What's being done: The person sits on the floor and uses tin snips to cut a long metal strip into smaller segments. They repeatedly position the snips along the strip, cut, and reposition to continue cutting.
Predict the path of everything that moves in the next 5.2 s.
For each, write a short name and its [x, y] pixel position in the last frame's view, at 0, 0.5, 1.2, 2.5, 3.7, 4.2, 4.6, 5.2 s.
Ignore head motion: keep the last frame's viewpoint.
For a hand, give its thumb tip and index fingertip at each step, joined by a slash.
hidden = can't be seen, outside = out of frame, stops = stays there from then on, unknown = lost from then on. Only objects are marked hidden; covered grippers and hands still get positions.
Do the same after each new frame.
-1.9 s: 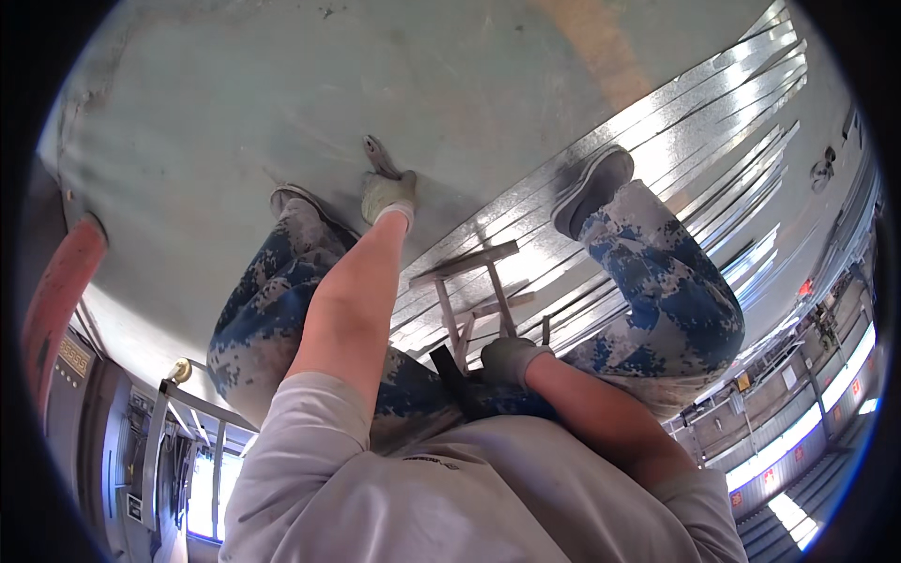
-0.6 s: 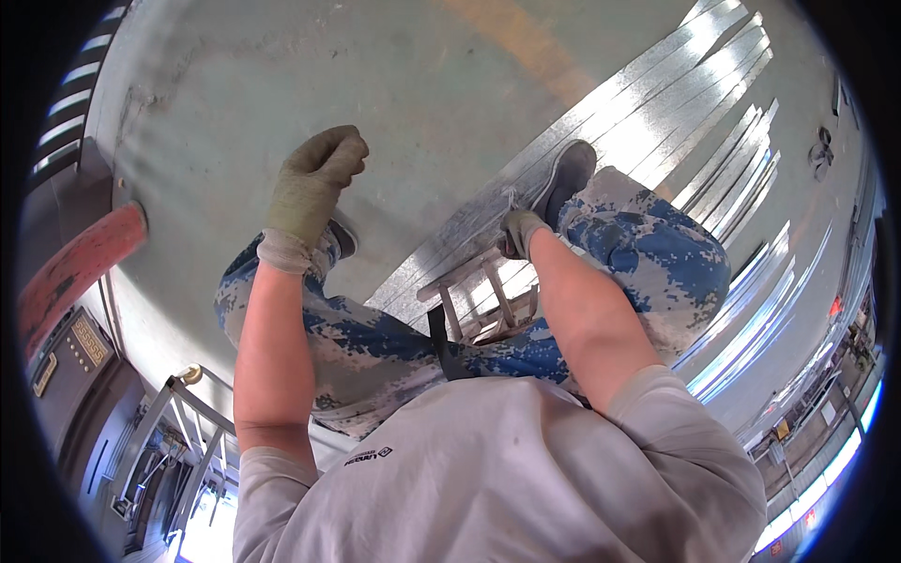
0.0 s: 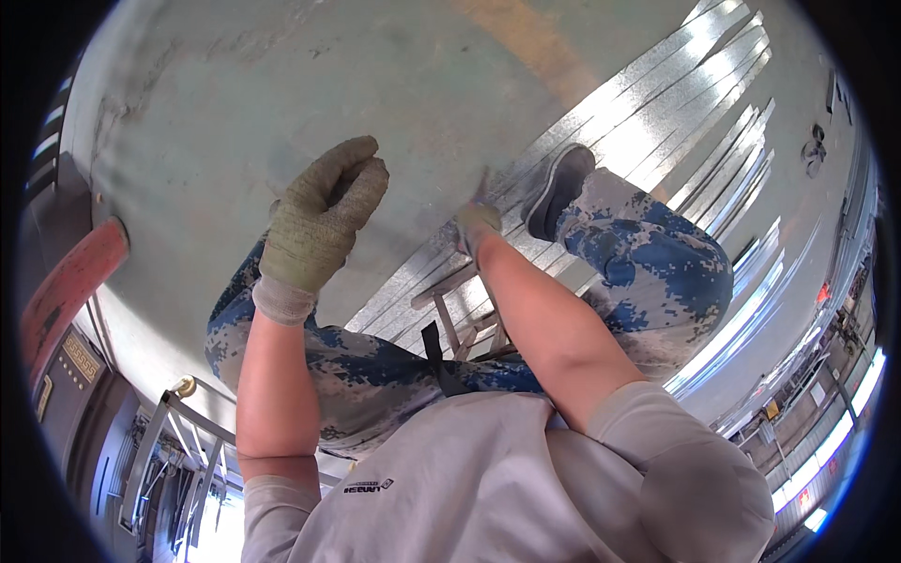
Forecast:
snips with red and blue-yellow handles: [474, 201] [424, 182] [413, 194] [545, 168] [493, 188] [648, 188] [736, 191] [743, 193]
long galvanized metal strip: [528, 160] [528, 160] [528, 160] [528, 160] [528, 160] [528, 160] [528, 160] [606, 99]
left hand: [378, 174]/[369, 153] [378, 172]/[369, 151] [377, 179]/[366, 156] [367, 174]/[349, 146] [336, 178]/[322, 151] [383, 196]/[355, 155] [479, 202]/[451, 164] [557, 137]/[540, 111]
right hand: [457, 215]/[458, 219] [420, 197]/[420, 205] [409, 202]/[410, 213] [520, 203]/[529, 186] [479, 228]/[488, 204] [622, 216]/[624, 198] [722, 200]/[711, 183] [741, 217]/[717, 197]

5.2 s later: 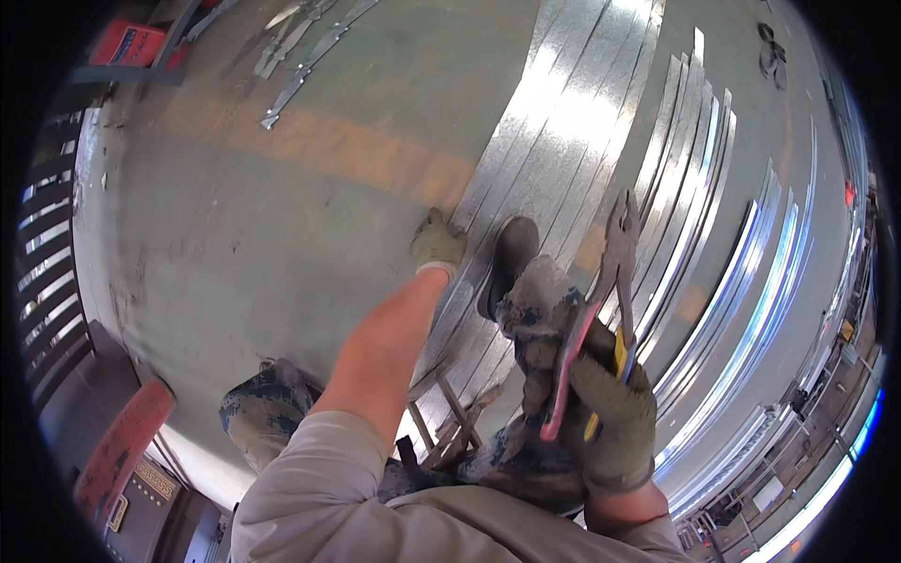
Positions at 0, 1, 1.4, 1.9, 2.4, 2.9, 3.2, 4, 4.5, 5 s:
snips with red and blue-yellow handles: [605, 300] [596, 300] [529, 311] [493, 271] [482, 220] [498, 173] [463, 189] [405, 191] [391, 218] [423, 211]
long galvanized metal strip: [481, 180] hidden [778, 371] hidden hidden hidden hidden outside outside outside
left hand: [463, 236]/[437, 216] [481, 192]/[475, 183] [549, 99]/[536, 92] [550, 106]/[541, 97] [363, 439]/[353, 408] [353, 334]/[344, 317] [358, 302]/[349, 285] [221, 478]/[183, 455] [230, 543]/[233, 508] [248, 500]/[261, 479]
right hand: [578, 365]/[567, 319] [573, 361]/[548, 319] [505, 344]/[498, 297] [452, 331]/[452, 291] [434, 260]/[445, 233] [455, 196]/[462, 183] [418, 228]/[424, 218] [383, 204]/[384, 196] [376, 229]/[369, 215] [406, 220]/[404, 210]

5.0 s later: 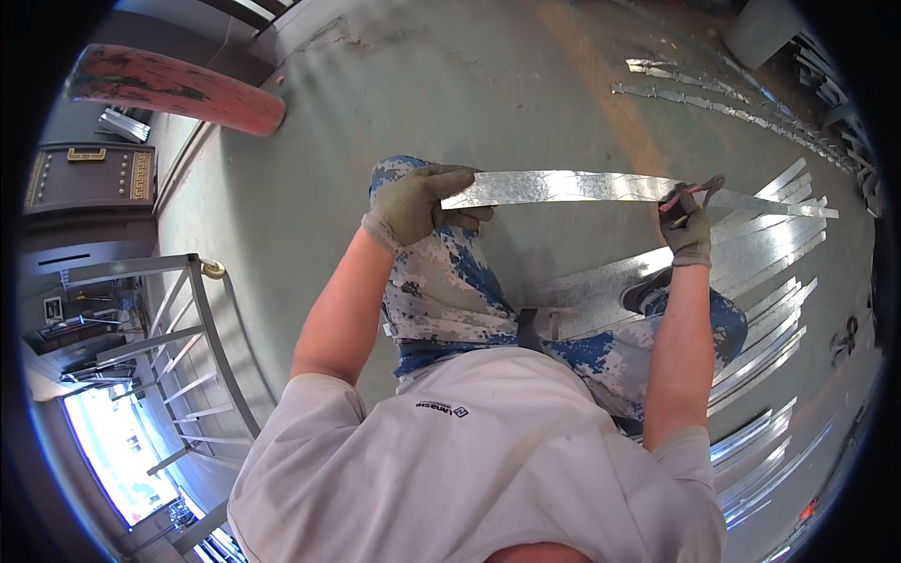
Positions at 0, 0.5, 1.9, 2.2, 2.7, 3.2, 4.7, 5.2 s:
snips with red and blue-yellow handles: [691, 196] [677, 202] [491, 256] stops
left hand: [464, 167]/[483, 179] [484, 171]/[502, 183] [484, 163]/[502, 178] [483, 164]/[502, 179] [483, 164]/[502, 177] [482, 163]/[502, 176] [487, 171]/[504, 178] [487, 172]/[505, 178]
right hand: [682, 191]/[682, 188] [670, 199]/[670, 195] [486, 294]/[489, 290] [486, 294]/[488, 292] [483, 295]/[486, 291] [481, 294]/[482, 293] [474, 298]/[476, 293] [474, 298]/[476, 286]

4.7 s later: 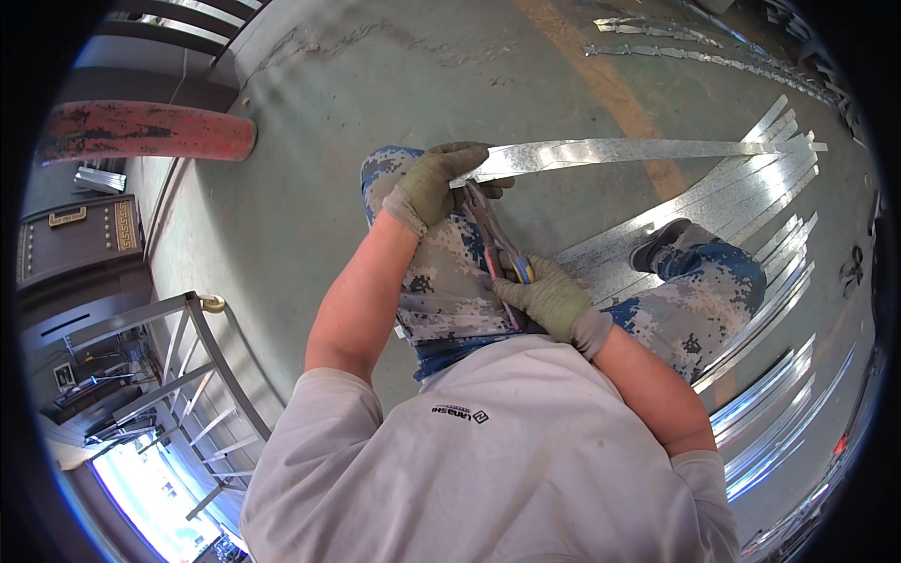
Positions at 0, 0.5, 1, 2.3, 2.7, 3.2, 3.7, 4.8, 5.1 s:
snips with red and blue-yellow handles: [494, 238] [494, 236] [494, 236] [502, 241] [500, 241] [504, 243] [503, 243] [526, 240] [517, 234]
right hand: [491, 283]/[491, 278] [490, 283]/[490, 270] [491, 283]/[489, 273] [501, 285]/[501, 270] [497, 286]/[500, 280] [503, 288]/[500, 279] [508, 283]/[494, 273] [519, 276]/[513, 262] [511, 272]/[506, 256]

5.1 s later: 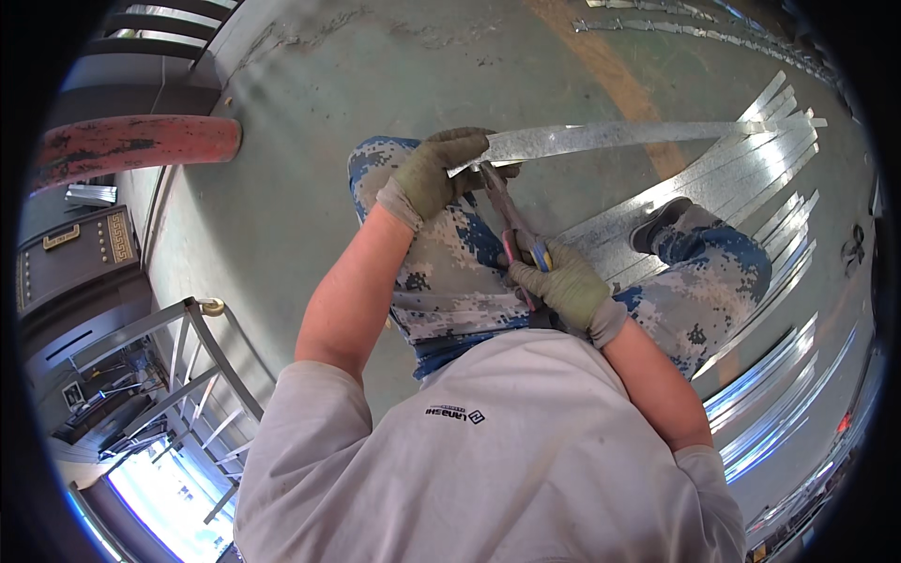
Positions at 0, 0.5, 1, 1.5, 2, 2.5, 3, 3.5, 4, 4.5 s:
right hand: [509, 266]/[504, 247] [507, 268]/[509, 249] [497, 273]/[498, 243] [508, 269]/[519, 222] [511, 265]/[532, 217] [502, 266]/[531, 209] [511, 268]/[531, 205] [524, 261]/[540, 201] [512, 264]/[530, 203] [510, 269]/[527, 203]

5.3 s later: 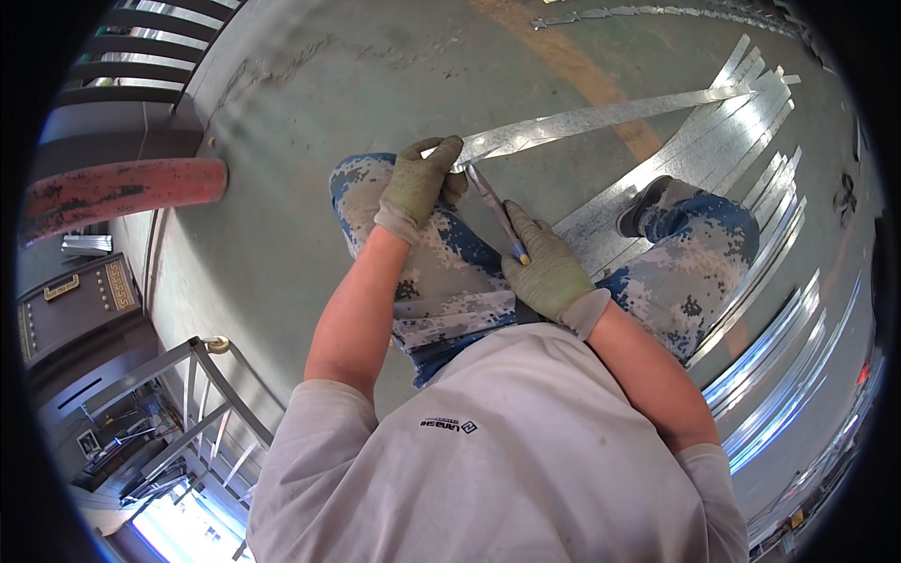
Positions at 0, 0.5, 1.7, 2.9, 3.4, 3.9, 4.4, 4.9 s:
snips with red and blue-yellow handles: [498, 215] [498, 215] [534, 215] [546, 221] [551, 215] [550, 208] [559, 225] [562, 228]
long galvanized metal strip: [594, 118] [591, 117] [590, 116] [601, 116] [607, 120] [606, 127] [607, 135] [587, 146]
left hand: [459, 140]/[462, 150] [465, 142]/[463, 149] [463, 135]/[468, 153] [470, 152]/[477, 163] [462, 157]/[468, 162] [463, 166]/[470, 169] [556, 147]/[555, 167] [566, 177]/[557, 185]
right hand: [509, 258]/[513, 203] [504, 257]/[507, 200] [528, 252]/[534, 219] [542, 239]/[537, 233] [542, 234]/[535, 222] [542, 239]/[536, 225] [558, 259]/[550, 238] [566, 257]/[557, 246]

